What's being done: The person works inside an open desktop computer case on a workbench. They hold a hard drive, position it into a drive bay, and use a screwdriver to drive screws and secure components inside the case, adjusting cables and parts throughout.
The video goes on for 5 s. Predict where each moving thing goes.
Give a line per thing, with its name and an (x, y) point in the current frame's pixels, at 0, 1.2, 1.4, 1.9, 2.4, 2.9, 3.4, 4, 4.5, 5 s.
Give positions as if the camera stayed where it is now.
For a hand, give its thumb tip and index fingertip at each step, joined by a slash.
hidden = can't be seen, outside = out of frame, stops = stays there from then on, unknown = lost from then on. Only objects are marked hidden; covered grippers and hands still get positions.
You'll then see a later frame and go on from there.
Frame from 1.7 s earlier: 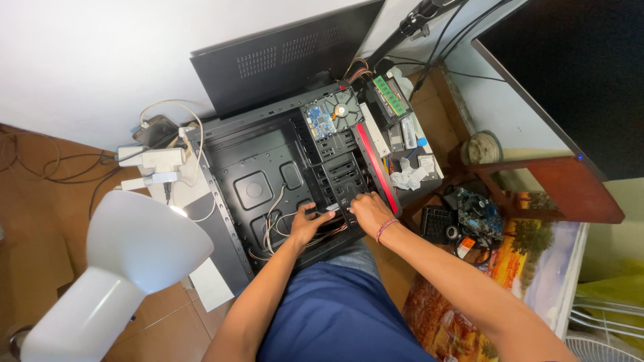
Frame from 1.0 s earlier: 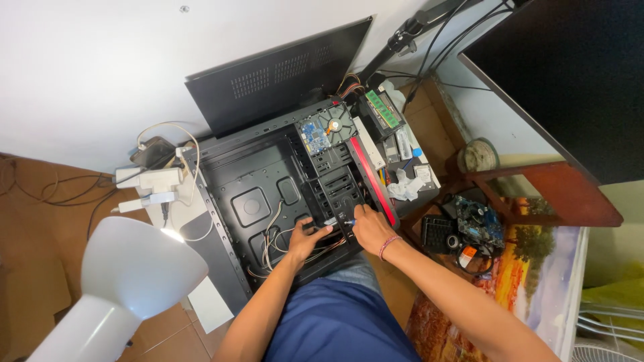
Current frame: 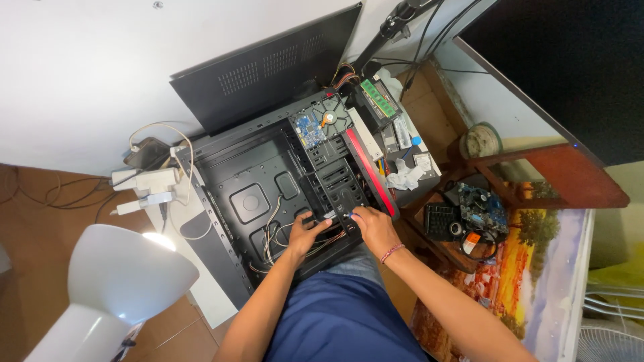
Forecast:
right hand: (355, 214)/(356, 211) (354, 221)/(356, 221) (353, 217)/(360, 220) (356, 219)/(358, 232) (353, 219)/(361, 223) (352, 223)/(353, 222) (349, 220)/(350, 221) (349, 221)/(358, 222) (359, 221)/(354, 216) (351, 219)/(358, 220)

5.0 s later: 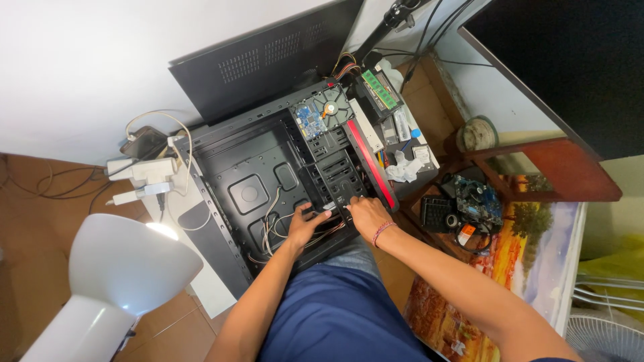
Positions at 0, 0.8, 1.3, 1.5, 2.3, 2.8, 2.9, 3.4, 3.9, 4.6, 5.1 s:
right hand: (352, 208)/(359, 209) (351, 209)/(348, 206) (351, 206)/(355, 207) (356, 209)/(356, 209) (351, 200)/(358, 201) (361, 208)/(354, 204) (359, 209)/(351, 204) (350, 212)/(349, 199) (354, 208)/(355, 207) (353, 206)/(358, 202) (353, 210)/(354, 208)

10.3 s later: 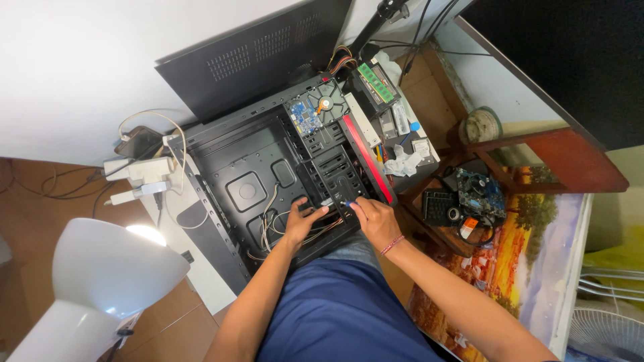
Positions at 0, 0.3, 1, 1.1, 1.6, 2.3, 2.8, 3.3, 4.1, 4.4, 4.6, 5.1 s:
left hand: (325, 210)/(305, 199) (325, 210)/(304, 199) (327, 212)/(307, 196) (328, 211)/(318, 193) (342, 207)/(346, 201) (352, 206)/(357, 185) (346, 207)/(355, 183) (347, 207)/(357, 182) (350, 205)/(361, 176) (347, 202)/(356, 174) (352, 206)/(363, 174) (345, 202)/(357, 175)
right hand: (354, 204)/(359, 202) (353, 207)/(356, 201) (366, 212)/(351, 204) (365, 211)/(350, 204) (351, 209)/(358, 199) (349, 202)/(357, 192) (349, 204)/(353, 200) (351, 208)/(359, 196) (352, 203)/(355, 198) (353, 198)/(358, 198) (356, 200)/(358, 198) (349, 199)/(358, 197)

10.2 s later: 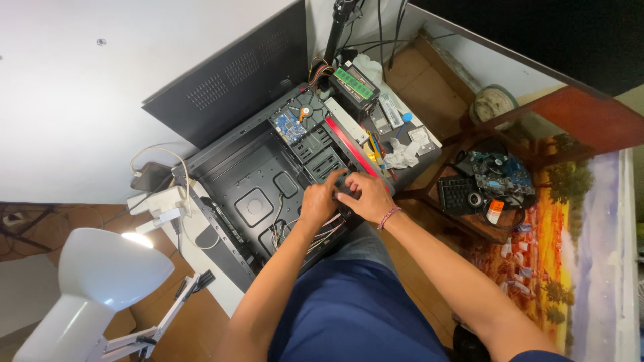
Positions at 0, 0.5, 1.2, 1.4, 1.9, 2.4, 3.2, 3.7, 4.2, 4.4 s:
small blue screwdriver: (348, 190) (347, 191) (348, 191) (347, 191) (351, 191) (364, 187) (361, 186) (370, 176) hidden hidden
left hand: (338, 197)/(343, 167) (345, 201)/(346, 164) (341, 199)/(345, 165) (345, 201)/(341, 167) (334, 214)/(328, 200) (331, 204)/(315, 193) (330, 203)/(323, 196) (362, 182)/(363, 172) (364, 181)/(363, 178) (364, 178)/(360, 173)
right hand: (340, 199)/(346, 189) (345, 196)/(345, 183) (342, 201)/(345, 188) (346, 194)/(349, 189) (358, 187)/(357, 181) (369, 185)/(370, 179) (368, 185)/(368, 181) (366, 182)/(367, 160) (358, 186)/(366, 174) (361, 182)/(366, 175)

